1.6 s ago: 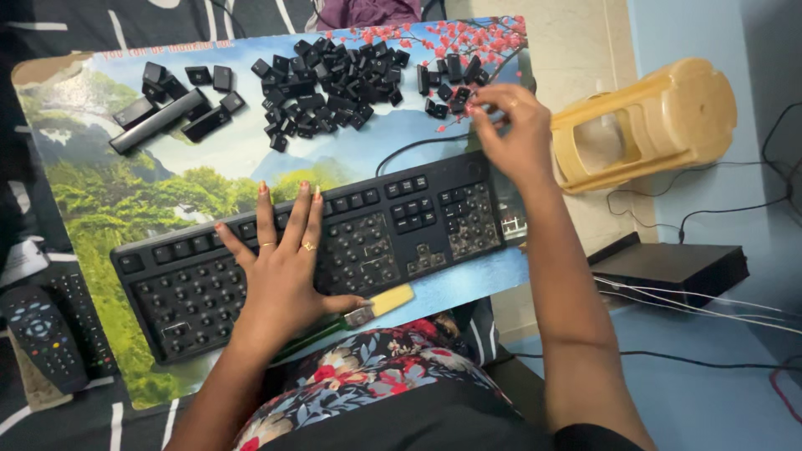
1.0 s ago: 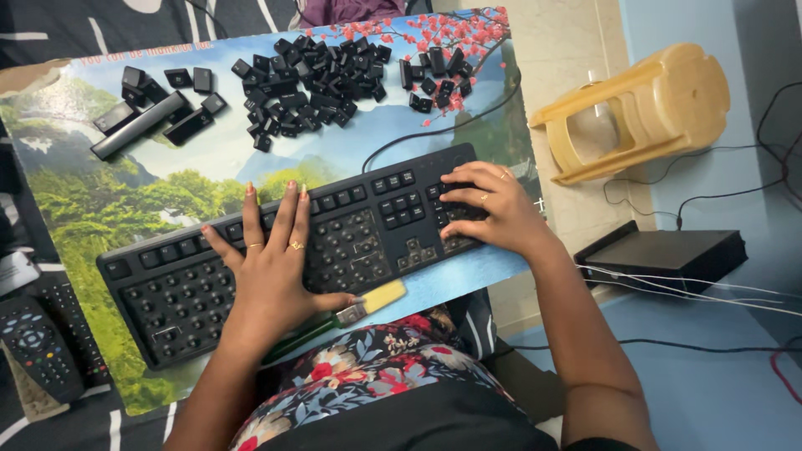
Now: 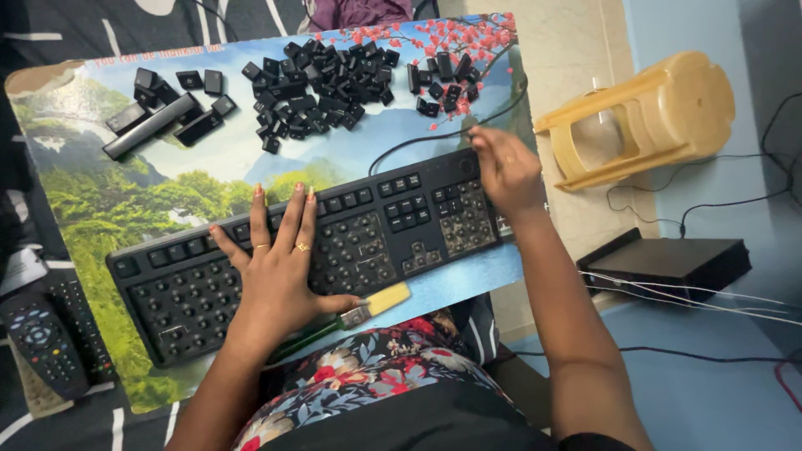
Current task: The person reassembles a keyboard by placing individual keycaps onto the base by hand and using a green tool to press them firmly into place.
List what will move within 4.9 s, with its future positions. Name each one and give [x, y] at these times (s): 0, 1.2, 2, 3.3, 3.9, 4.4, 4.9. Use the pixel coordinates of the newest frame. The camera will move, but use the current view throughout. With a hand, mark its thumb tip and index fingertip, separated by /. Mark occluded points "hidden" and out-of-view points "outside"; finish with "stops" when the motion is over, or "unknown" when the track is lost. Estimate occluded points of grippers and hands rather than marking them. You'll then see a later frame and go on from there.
small black keycap: [455, 205] [455, 205] [456, 202] [461, 83] hidden hidden hidden
small black keycap: [452, 192] [452, 192] [452, 192] [452, 192] [452, 192] [454, 183] [455, 175]
right hand: [479, 140]/[478, 131] [464, 108]/[470, 96] [454, 220]/[444, 186] [455, 91]/[464, 70] [512, 110]/[521, 98] [449, 200]/[440, 166] [463, 185]/[458, 181]

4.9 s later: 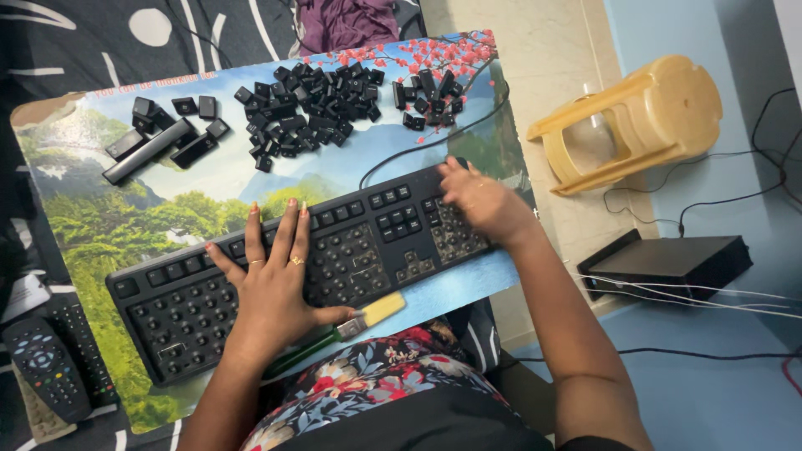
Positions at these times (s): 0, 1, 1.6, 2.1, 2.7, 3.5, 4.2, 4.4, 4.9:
small black keycap: [446, 185] [417, 111] hidden hidden hidden hidden hidden hidden hidden
small black keycap: [434, 219] [434, 219] hidden hidden [448, 180] [443, 128] [433, 122] stops
right hand: [454, 195]/[449, 191] [412, 113]/[415, 104] [436, 229]/[433, 206] [437, 232]/[418, 191] [450, 188]/[437, 167] [448, 132]/[447, 125] [442, 216]/[427, 183] [435, 224]/[421, 191] [440, 212]/[417, 196]

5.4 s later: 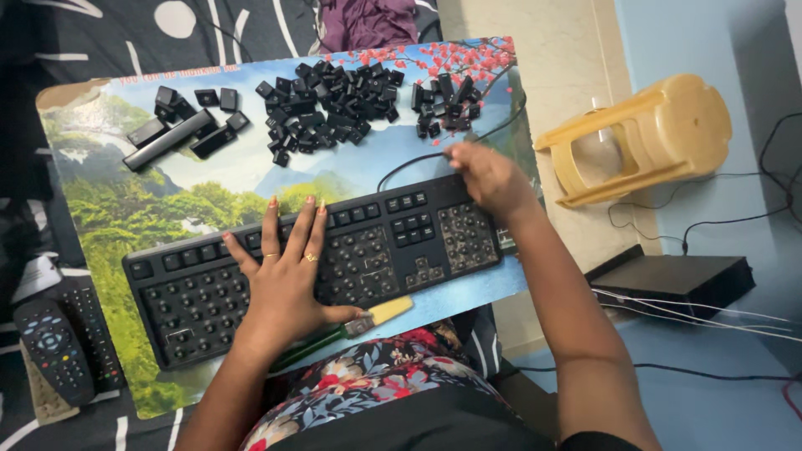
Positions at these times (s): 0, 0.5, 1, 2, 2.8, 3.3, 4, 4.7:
small black keycap: [451, 158] [446, 104] hidden hidden hidden hidden hidden hidden
right hand: [466, 167]/[459, 153] [444, 114]/[448, 91] [417, 227]/[414, 202] [372, 211]/[381, 202] [394, 216]/[395, 205] [418, 167]/[415, 156] [440, 159]/[438, 152] [390, 224]/[401, 206]

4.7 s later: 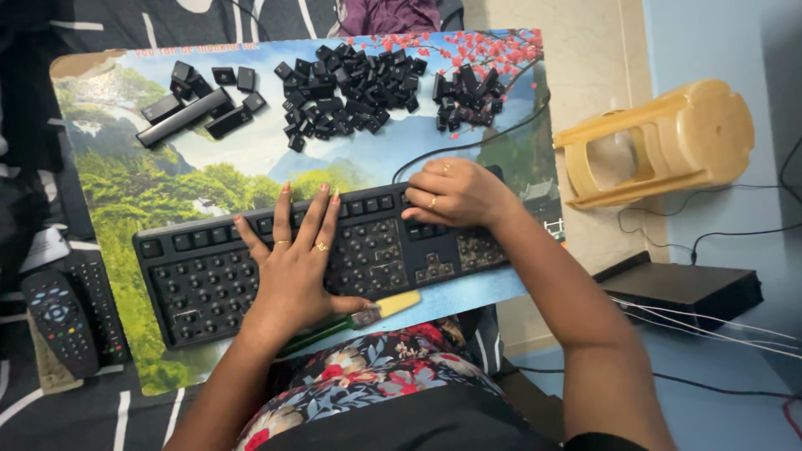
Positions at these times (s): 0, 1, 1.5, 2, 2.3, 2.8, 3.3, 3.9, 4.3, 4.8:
right hand: [406, 215]/[418, 198] [402, 216]/[402, 197] [392, 233]/[408, 216] [384, 224]/[404, 233] [399, 222]/[411, 211] [471, 104]/[473, 92] [407, 209]/[428, 190] [413, 199]/[437, 183] [411, 191]/[431, 184] [427, 192]/[434, 184]

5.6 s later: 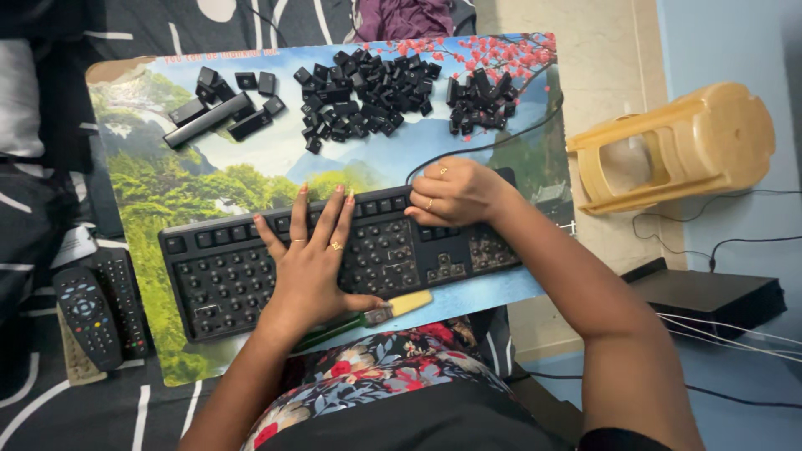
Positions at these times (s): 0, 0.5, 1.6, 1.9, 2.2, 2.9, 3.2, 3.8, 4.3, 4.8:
small black keycap: [426, 223] [426, 223] [426, 223] [426, 223] [426, 223] hidden hidden [423, 222] [439, 202] hidden
right hand: [407, 212]/[429, 201] [401, 207]/[426, 199] [584, 196]/[543, 190] [586, 215]/[554, 202] [521, 252]/[538, 235] [435, 248]/[448, 239] [420, 247]/[425, 235] [414, 247]/[429, 237] [436, 222]/[445, 210] [419, 242]/[428, 226]

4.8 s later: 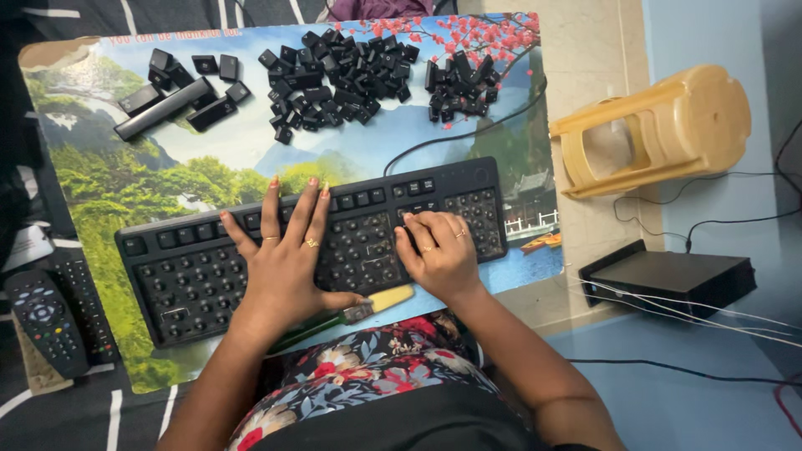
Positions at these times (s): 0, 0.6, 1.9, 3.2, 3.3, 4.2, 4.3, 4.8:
small black keycap: [406, 223] [404, 218] [471, 103] [480, 106] [483, 107] [476, 83] [486, 75] hidden
right hand: [397, 232]/[405, 215] [381, 195]/[406, 214] [463, 93]/[476, 100] [480, 113]/[481, 103] [484, 112]/[485, 102] [469, 85]/[470, 79] [485, 83]/[487, 75] [496, 153]/[499, 146]

